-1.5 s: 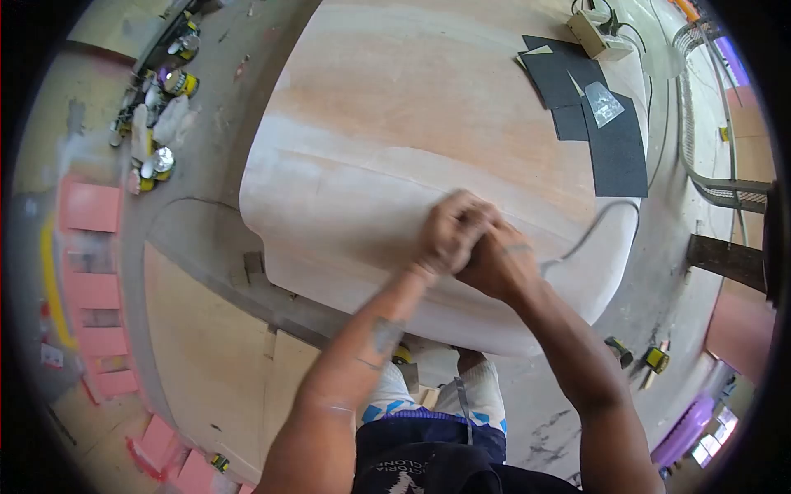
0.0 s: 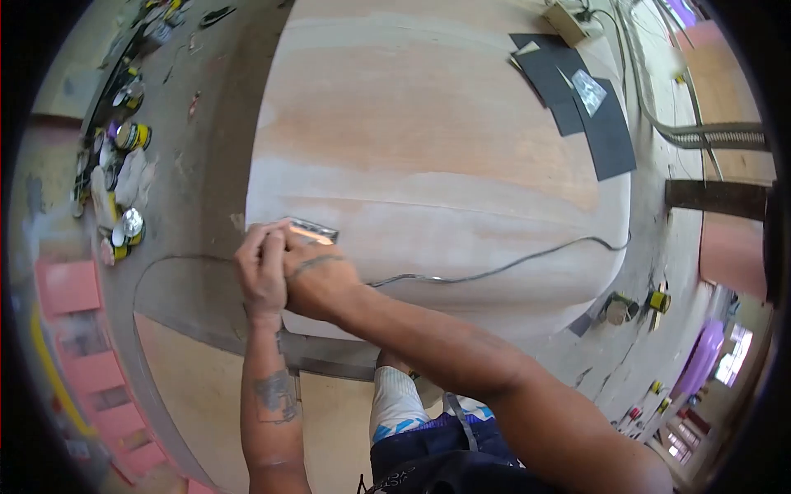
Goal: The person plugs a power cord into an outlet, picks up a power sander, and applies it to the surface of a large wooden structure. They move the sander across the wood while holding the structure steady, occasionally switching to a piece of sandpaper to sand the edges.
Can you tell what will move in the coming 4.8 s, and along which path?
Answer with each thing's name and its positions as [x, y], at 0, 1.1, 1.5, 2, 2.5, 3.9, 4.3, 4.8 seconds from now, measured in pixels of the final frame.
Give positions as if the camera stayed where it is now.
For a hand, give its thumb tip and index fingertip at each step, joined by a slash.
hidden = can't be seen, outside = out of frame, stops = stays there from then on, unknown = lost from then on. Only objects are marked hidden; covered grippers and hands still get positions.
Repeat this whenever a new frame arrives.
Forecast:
orange and black corded palm sander: [303, 247] [331, 227] [376, 249] [270, 220] [244, 263] [224, 201] [213, 216] [220, 245]
left hand: [281, 231]/[292, 224] [309, 209]/[319, 202] [374, 241]/[378, 235] [236, 195]/[245, 182] [240, 284]/[250, 277] [350, 407]/[348, 403] [343, 404]/[343, 404] [356, 404]/[356, 403]
right hand: [291, 282]/[286, 250] [305, 260]/[304, 217] [364, 296]/[363, 261] [278, 240]/[269, 189] [267, 280]/[233, 245] [222, 205]/[206, 167] [206, 224]/[196, 183] [229, 258]/[206, 212]

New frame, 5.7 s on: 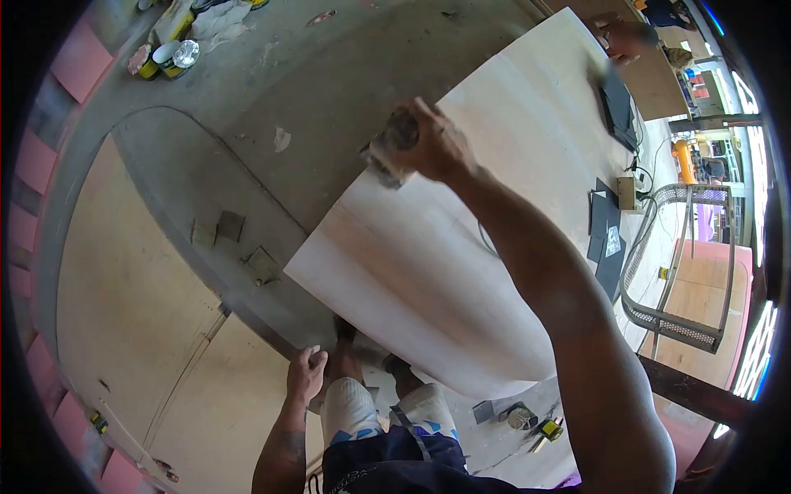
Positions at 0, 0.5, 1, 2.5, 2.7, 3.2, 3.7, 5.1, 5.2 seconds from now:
orange and black corded palm sander: [392, 148] [378, 204] [382, 160] [345, 207] [329, 207] [351, 181] [412, 220] [429, 198] [406, 175]
left hand: [324, 355]/[318, 351] [343, 228]/[324, 209] [372, 114]/[376, 107] [309, 218]/[327, 207] [288, 216]/[311, 201] [319, 169]/[333, 167] [401, 220]/[403, 218] [425, 193]/[423, 191] [395, 151]/[396, 159]
right hand: [393, 156]/[402, 108] [368, 238]/[358, 198] [374, 168]/[380, 128] [331, 249]/[317, 211] [313, 252]/[296, 210] [325, 223]/[328, 170] [383, 273]/[408, 222] [390, 239]/[431, 194] [367, 209]/[399, 159]

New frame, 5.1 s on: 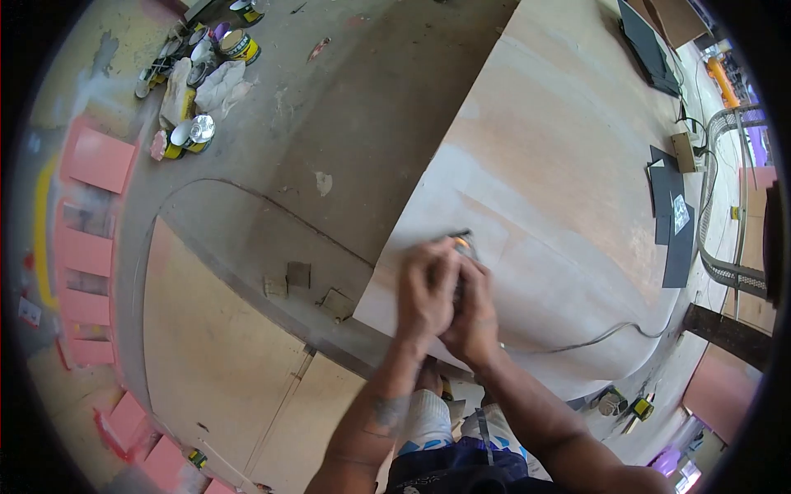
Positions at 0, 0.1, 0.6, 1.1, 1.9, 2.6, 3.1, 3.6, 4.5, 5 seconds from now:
orange and black corded palm sander: [457, 257] [426, 242] [494, 273] [465, 249] [500, 247] [484, 255] [431, 287] [466, 226] [465, 206] [512, 296]
left hand: [450, 255]/[451, 246] [404, 224]/[414, 223] [489, 270]/[483, 256] [440, 239]/[442, 234] [492, 238]/[485, 242] [470, 249]/[467, 248] [392, 306]/[409, 295] [467, 186]/[456, 206] [434, 377]/[422, 372] [461, 386]/[451, 381]
right hand: [426, 307]/[457, 255] [395, 284]/[413, 228] [461, 322]/[498, 270] [429, 302]/[454, 244] [467, 296]/[501, 239] [453, 308]/[475, 251] [411, 340]/[402, 305] [433, 250]/[470, 197] [472, 205]/[469, 157] [529, 307]/[521, 271]

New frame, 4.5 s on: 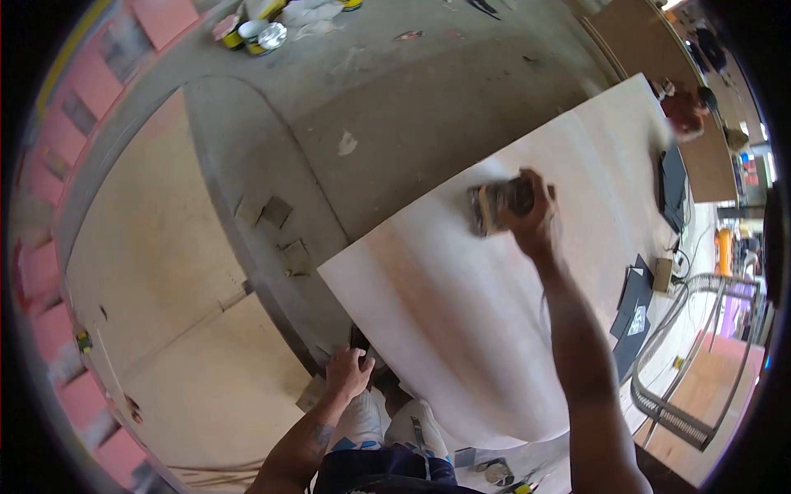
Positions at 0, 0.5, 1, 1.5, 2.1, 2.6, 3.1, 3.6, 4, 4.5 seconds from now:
orange and black corded palm sander: [499, 205] [500, 299] [491, 193] [508, 290] [501, 292] [487, 274] [488, 272] [521, 253] [554, 371] [559, 421]
left hand: [373, 360]/[362, 351] [400, 377]/[391, 369] [391, 291]/[376, 274] [576, 331]/[568, 305] [566, 317]/[557, 313] [558, 295]/[547, 291] [561, 292]/[551, 290] [551, 229]/[529, 240] [591, 365]/[578, 364] [555, 386]/[571, 363]
right hand: [506, 207]/[522, 171] [508, 316]/[519, 278] [493, 199]/[509, 161] [503, 323]/[519, 292] [507, 326]/[525, 298] [503, 301]/[522, 272] [495, 288]/[518, 260] [491, 247]/[495, 241] [540, 366]/[544, 356] [552, 431]/[576, 418]

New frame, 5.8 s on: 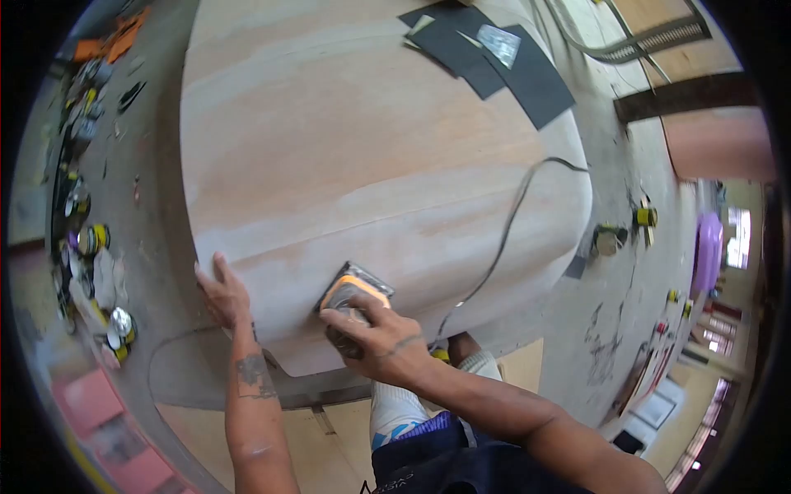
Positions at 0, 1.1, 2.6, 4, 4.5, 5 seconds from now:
orange and black corded palm sander: [353, 303] [406, 280] [412, 237] [474, 210] [457, 206] [422, 215]
right hand: [350, 348]/[329, 313] [400, 313]/[418, 271] [413, 237]/[437, 203] [479, 207]/[502, 179] [465, 201]/[488, 174] [424, 217]/[445, 182]

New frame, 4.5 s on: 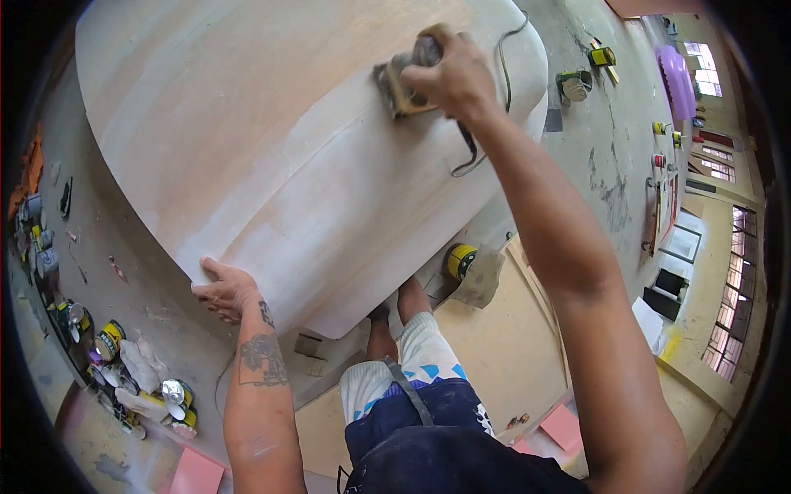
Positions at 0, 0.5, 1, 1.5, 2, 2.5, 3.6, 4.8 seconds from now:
orange and black corded palm sander: [405, 82] [373, 104] [391, 130] [391, 195] [446, 97] [324, 203] [374, 128] [278, 207]
right hand: [410, 72]/[422, 39] [375, 104]/[380, 63] [401, 137]/[399, 91] [400, 233]/[391, 180] [456, 101]/[465, 66] [338, 258]/[301, 223] [387, 157]/[378, 106] [282, 262]/[255, 224]

